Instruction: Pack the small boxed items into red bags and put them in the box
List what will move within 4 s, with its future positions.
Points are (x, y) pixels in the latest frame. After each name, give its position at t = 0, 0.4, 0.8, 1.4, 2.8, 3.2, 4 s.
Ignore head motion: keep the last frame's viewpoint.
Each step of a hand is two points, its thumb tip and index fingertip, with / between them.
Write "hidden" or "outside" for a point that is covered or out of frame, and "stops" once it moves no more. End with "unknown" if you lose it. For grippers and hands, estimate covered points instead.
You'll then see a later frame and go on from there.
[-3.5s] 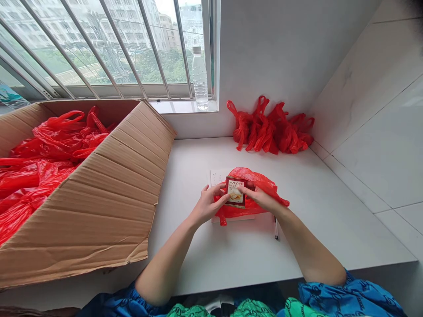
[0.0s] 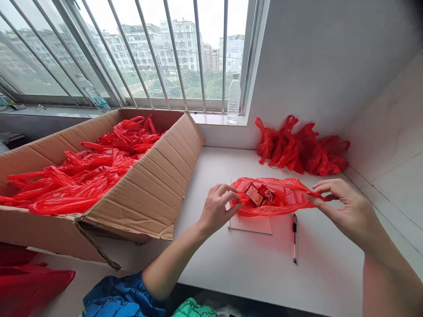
red plastic bag: (268, 197) (258, 188) (248, 187) (243, 199) (241, 186) (237, 191) (236, 206)
small brown printed box: (254, 195) (250, 187) (245, 177) (240, 189) hidden hidden hidden
left hand: (240, 201)/(239, 204) (217, 141)/(219, 136) (229, 152)/(236, 145) (249, 170)/(246, 162) (225, 155)/(227, 152) (227, 156)/(223, 148) (235, 190)/(237, 182)
right hand: (307, 196)/(311, 195) (326, 150)/(321, 151) (272, 166)/(275, 141) (250, 165)/(238, 168) (265, 193)/(272, 200) (275, 194)/(268, 192) (238, 200)/(238, 184)

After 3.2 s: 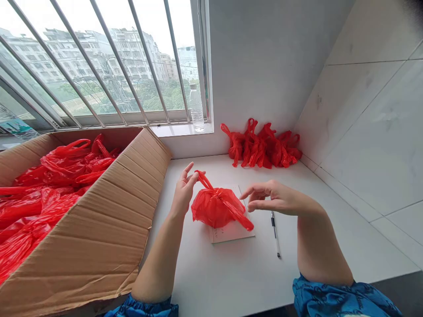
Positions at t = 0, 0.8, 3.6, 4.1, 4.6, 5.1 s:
red plastic bag: (215, 206) (219, 221) hidden hidden hidden hidden
left hand: (198, 172)/(194, 163) (215, 204)/(216, 194) unknown
right hand: (249, 205)/(243, 203) (220, 214)/(217, 196) (229, 213)/(229, 219) (229, 214)/(228, 219) (231, 176)/(229, 172) (229, 155)/(231, 148)

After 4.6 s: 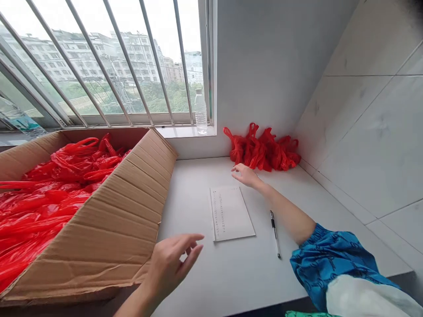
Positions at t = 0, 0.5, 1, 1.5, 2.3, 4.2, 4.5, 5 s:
red plastic bag: (238, 149) (238, 150) (231, 195) (228, 202) (226, 205) (234, 215) stops
red and black snack packet: hidden hidden hidden hidden hidden (231, 217) (232, 214) (230, 207)
right hand: (233, 177)/(231, 173) (231, 157)/(233, 151) (232, 175)/(231, 183) (230, 205)/(234, 204) (239, 203)/(237, 199) unknown

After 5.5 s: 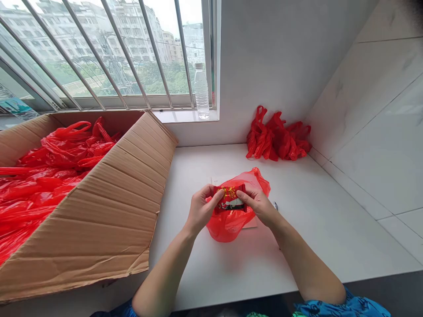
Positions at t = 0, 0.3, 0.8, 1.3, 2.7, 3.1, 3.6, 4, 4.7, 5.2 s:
red plastic bag: (234, 213) (237, 206) (234, 207) (232, 203) (229, 203) (232, 202) (231, 203) (233, 202) (255, 189) (272, 195)
red and black snack packet: (231, 198) (236, 191) (230, 199) (230, 198) (234, 197) (238, 203) (239, 199) (242, 198) hidden hidden
small gold and red box: hidden hidden hidden hidden (239, 185) (230, 199) (231, 197) (234, 197) hidden hidden
left hand: (224, 191)/(220, 200) (226, 197)/(226, 192) (223, 221)/(221, 200) (211, 213)/(223, 198) (212, 189)/(216, 184) (211, 191)/(215, 191) (196, 217)/(202, 205) (206, 210)/(198, 200) (231, 140)/(230, 123) unknown
right hand: (238, 192)/(231, 195) (240, 193)/(238, 186) (239, 192)/(232, 190) (231, 202)/(227, 196) (240, 190)/(236, 186) (263, 180)/(260, 177) (258, 174)/(260, 176) (261, 169)/(265, 175) (299, 153)/(287, 138) (270, 161)/(263, 157)

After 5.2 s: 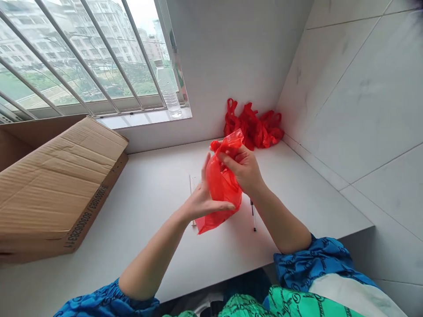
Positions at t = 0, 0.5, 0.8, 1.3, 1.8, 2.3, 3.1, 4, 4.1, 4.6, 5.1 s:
red plastic bag: (221, 185) (150, 160) (132, 163) (120, 164) (121, 164) (118, 165) (127, 164) (111, 166) (109, 166) (112, 166) (113, 167)
black and clear pen: (253, 215) (251, 210) (243, 192) (245, 199) (231, 221) (221, 216) (220, 216) (244, 179) (239, 177) (232, 182) (231, 183)
black pen cap: (250, 196) (250, 194) (240, 185) (234, 191) (227, 195) stops
right hand: (217, 154)/(215, 151) (249, 191)/(256, 195) (242, 190)/(242, 191) (238, 194)/(240, 188) (232, 208)/(228, 207) (207, 216)/(209, 219) (207, 217)/(209, 223) (239, 188)/(249, 194) (242, 186)/(250, 190) (239, 187)/(244, 192) (240, 189)/(245, 192)

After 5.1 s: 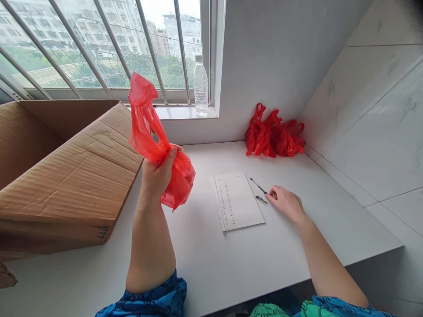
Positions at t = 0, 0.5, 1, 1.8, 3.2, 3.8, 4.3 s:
red plastic bag: (165, 159) (169, 159) (171, 157) (170, 159) (181, 165) (201, 198) (207, 197)
black and clear pen: (260, 187) (263, 182) (282, 199) (269, 201) (280, 199) (284, 199) (287, 205)
black pen cap: (261, 199) (261, 199) (261, 199) (257, 192) (280, 189) (288, 195) (275, 196)
left hand: (175, 148)/(182, 150) (178, 148)/(183, 150) (183, 147)/(187, 150) (183, 148)/(187, 149) (193, 150)/(194, 153) (213, 177)/(211, 179) (221, 180)/(221, 175)
right hand: (268, 194)/(273, 198) (272, 188)/(271, 189) (282, 201)/(281, 195) (271, 204)/(259, 192) (282, 194)/(271, 187) (286, 198)/(275, 198) (276, 199)/(273, 196)

